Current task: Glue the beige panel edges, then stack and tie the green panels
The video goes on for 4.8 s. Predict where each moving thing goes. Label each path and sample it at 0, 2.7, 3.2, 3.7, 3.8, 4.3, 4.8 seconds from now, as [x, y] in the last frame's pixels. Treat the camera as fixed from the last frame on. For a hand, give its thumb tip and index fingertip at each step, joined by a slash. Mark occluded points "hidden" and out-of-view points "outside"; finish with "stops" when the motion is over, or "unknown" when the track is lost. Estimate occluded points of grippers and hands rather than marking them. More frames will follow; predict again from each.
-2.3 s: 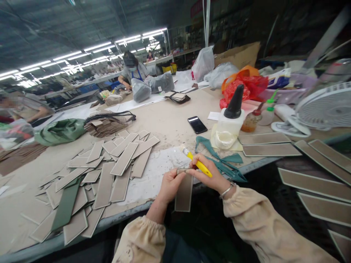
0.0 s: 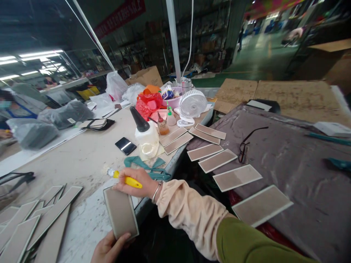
yellow-handled glue brush: [128, 180] hidden [149, 152] stops
left hand: [129, 233]/[129, 234] [117, 225]/[117, 222] [98, 233]/[104, 239] [93, 236]/[98, 230] [94, 235]/[99, 229] [94, 235]/[100, 233] [111, 239]/[116, 235]

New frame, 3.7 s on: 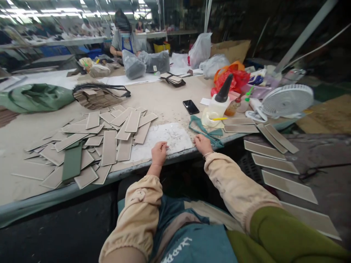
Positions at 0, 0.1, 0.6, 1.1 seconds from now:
left hand: [165, 144]/[167, 144] [165, 144]/[167, 144] [167, 144]/[167, 146] [176, 152]/[178, 152]

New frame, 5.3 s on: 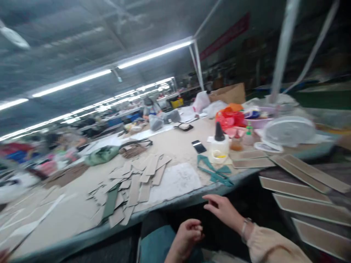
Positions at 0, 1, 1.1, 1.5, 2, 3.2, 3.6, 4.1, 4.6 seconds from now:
teal fabric tie strip: [215, 172] [215, 172] [215, 172] [215, 172] [215, 172] [215, 174] [218, 178] [202, 174] [205, 175]
left hand: [203, 235]/[200, 226] [153, 171]/[145, 170] [153, 172]/[145, 171] [152, 173]/[148, 171] unknown
right hand: [204, 205]/[201, 200] [195, 182]/[196, 179] [195, 182]/[196, 179] [196, 181]/[196, 179] stops

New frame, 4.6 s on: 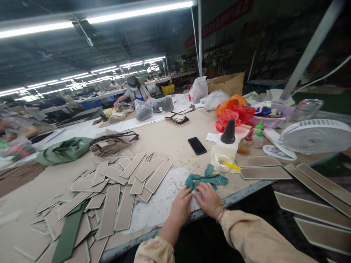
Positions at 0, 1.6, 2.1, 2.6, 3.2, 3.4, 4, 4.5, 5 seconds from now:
small bunch of beige panels: [152, 178] [152, 178] [152, 178] [152, 178] [152, 178] [152, 178] [154, 180] [156, 182] [160, 184]
left hand: [187, 199]/[193, 195] [193, 210]/[192, 210] [193, 208]/[195, 206] [143, 194]/[135, 186] [154, 186]/[143, 177] [152, 187]/[141, 179] unknown
right hand: [195, 193]/[195, 192] [182, 178]/[182, 168] unknown

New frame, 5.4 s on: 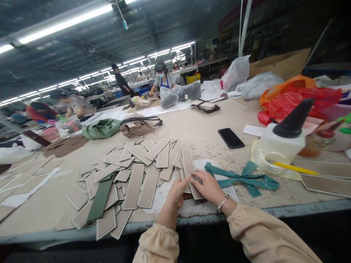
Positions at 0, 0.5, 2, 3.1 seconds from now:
small bunch of beige panels: [188, 170] [199, 172] [200, 167] [198, 169]
left hand: [193, 177]/[193, 176] [203, 192]/[203, 182] [181, 176]/[174, 169] [185, 171]/[186, 163]
right hand: [193, 180]/[191, 175] [197, 169]/[195, 166] [212, 176]/[207, 165] [196, 175]/[202, 166]

